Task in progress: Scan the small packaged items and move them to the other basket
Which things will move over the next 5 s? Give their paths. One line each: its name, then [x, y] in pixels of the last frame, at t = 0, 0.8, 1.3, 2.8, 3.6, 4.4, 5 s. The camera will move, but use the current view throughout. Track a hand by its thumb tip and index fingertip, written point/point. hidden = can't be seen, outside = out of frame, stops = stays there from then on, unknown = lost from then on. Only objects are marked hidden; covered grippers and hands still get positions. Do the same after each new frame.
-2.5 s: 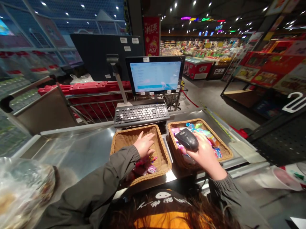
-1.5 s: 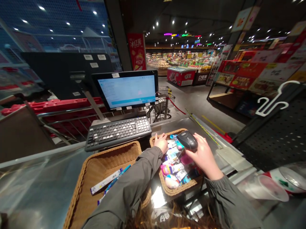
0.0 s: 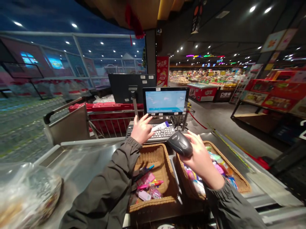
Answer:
black handheld barcode scanner: [180, 144] [169, 150] [164, 152] [226, 148] [208, 140] [171, 148] [169, 151]
slim white packet with purple end: [160, 127] [148, 132] [144, 157] [152, 171] stops
flat makeup palette box: hidden hidden hidden hidden [180, 137] [158, 132] [152, 138]
left hand: [154, 132]/[152, 132] [144, 136]/[142, 136] [141, 160]/[140, 160] [201, 167]/[200, 163] [169, 141]/[172, 136] [148, 137]/[149, 131] [142, 144]/[144, 138]
right hand: [182, 153]/[179, 141] [170, 160]/[167, 148] [166, 162]/[164, 151] [222, 156]/[226, 146] [206, 148]/[208, 138] [174, 158]/[170, 144] [171, 162]/[168, 149]

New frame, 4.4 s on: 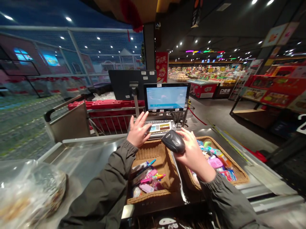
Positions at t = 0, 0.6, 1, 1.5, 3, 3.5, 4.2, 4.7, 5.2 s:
black handheld barcode scanner: [174, 142] [171, 145] [173, 150] [174, 153] [227, 143] [223, 142] [188, 138] [179, 141] [173, 145]
flat makeup palette box: [160, 127] [155, 132] [155, 148] [152, 177] hidden hidden [150, 182] stops
thin beige cosmetic stick: hidden hidden hidden hidden hidden [202, 146] [172, 123] [164, 125] [153, 136]
left hand: [150, 133]/[151, 127] [145, 139]/[146, 133] [146, 154]/[148, 148] [144, 181]/[148, 172] [198, 158]/[198, 157] [193, 148]/[194, 147] [163, 125]/[163, 124] [156, 128]/[157, 126] [148, 140]/[147, 138]
right hand: [177, 151]/[173, 139] [174, 155]/[170, 143] [175, 160]/[173, 148] [176, 163]/[174, 151] [224, 151]/[228, 141] [221, 150]/[223, 140] [191, 147]/[188, 134] [182, 151]/[178, 138] [175, 155]/[172, 143]

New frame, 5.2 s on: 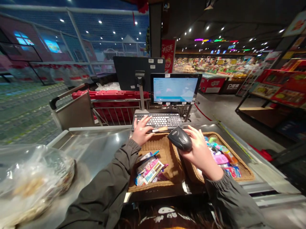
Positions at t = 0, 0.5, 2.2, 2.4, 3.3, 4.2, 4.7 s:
black handheld barcode scanner: [180, 139] [172, 143] [231, 143] [232, 144] [212, 137] [177, 135] [178, 137]
thin beige cosmetic stick: [160, 129] [150, 149] [145, 151] stops
slim white packet with purple end: hidden hidden hidden hidden [196, 120] [156, 119] [155, 130]
left hand: [153, 132]/[153, 131] [146, 149]/[147, 148] [201, 147]/[201, 147] [196, 144]/[197, 145] [178, 124]/[177, 122] [147, 123]/[146, 121] [148, 134]/[147, 132]
right hand: [182, 149]/[179, 137] [176, 152]/[172, 142] [229, 150]/[232, 141] [230, 150]/[232, 142] [211, 146]/[212, 136] [179, 145]/[176, 132] [179, 146]/[177, 136]

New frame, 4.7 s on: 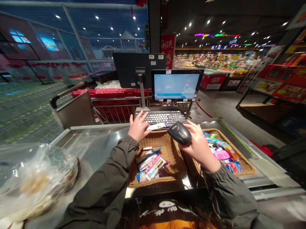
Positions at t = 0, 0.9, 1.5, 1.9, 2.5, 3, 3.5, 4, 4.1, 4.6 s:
black handheld barcode scanner: [180, 134] [178, 140] [210, 135] [224, 133] [222, 132] [204, 129] [189, 134] [185, 134] [184, 135] [177, 135]
slim white packet with purple end: [157, 127] [159, 150] stops
long white and purple pencil packet: hidden hidden hidden hidden [199, 130] [189, 113] [178, 115] [170, 118] [170, 119] [159, 132]
left hand: [150, 131]/[149, 129] [153, 152]/[152, 149] [190, 151]/[191, 145] [201, 148]/[201, 149] [190, 126]/[190, 129] [172, 113]/[173, 117] [162, 116]/[163, 119] [156, 119]/[158, 122] [155, 120]/[156, 124] [149, 131]/[150, 135]
right hand: [181, 142]/[179, 132] [182, 149]/[179, 142] [209, 143]/[209, 133] [223, 141]/[225, 130] [221, 139]/[223, 128] [204, 139]/[203, 130] [191, 143]/[189, 132] [187, 145]/[185, 133] [186, 144]/[184, 133] [180, 144]/[177, 134]

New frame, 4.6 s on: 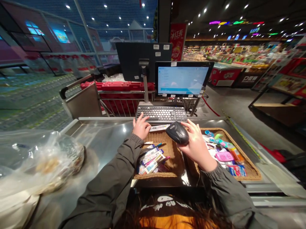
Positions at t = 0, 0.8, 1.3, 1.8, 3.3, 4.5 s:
black handheld barcode scanner: [177, 133] [181, 133] [218, 133] [233, 138] [230, 134] [202, 125]
long white and purple pencil packet: [160, 128] [156, 144] stops
pink and white egg-shaped item: [204, 168] [204, 168] [204, 168] [204, 168] hidden [178, 110]
left hand: [149, 127]/[150, 130] [150, 137]/[152, 137] [188, 148]/[187, 142] [199, 159]/[199, 155] [198, 155]/[198, 147] [179, 116]/[175, 111]
right hand: [179, 142]/[177, 131] [182, 142]/[180, 130] [215, 142]/[219, 130] [231, 147]/[234, 136] [228, 142]/[229, 134] [203, 136]/[201, 121]

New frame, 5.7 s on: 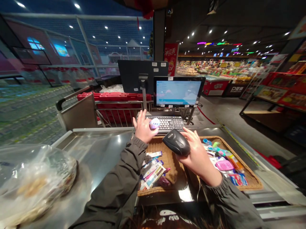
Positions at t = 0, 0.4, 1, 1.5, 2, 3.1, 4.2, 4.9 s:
black handheld barcode scanner: [176, 142] [175, 145] [186, 147] [193, 150] [237, 147] [240, 138] [193, 129] [184, 137]
pink and white egg-shaped item: [154, 124] [154, 127] [164, 149] [166, 159] hidden hidden hidden hidden
small pink packaged item: [200, 145] [200, 145] [200, 145] [200, 145] [200, 145] [211, 137] [172, 116] [162, 129]
left hand: [156, 128]/[153, 124] [156, 132]/[152, 128] [164, 153]/[162, 148] [166, 162]/[166, 157] [196, 152]/[193, 147] [203, 138]/[202, 137] [165, 118]/[165, 118] [158, 132]/[157, 131]
right hand: [179, 153]/[175, 143] [177, 154]/[173, 142] [186, 156]/[185, 146] [195, 159]/[193, 147] [233, 155]/[238, 144] [236, 147]/[242, 137] [194, 138]/[191, 127] [186, 146]/[183, 136]

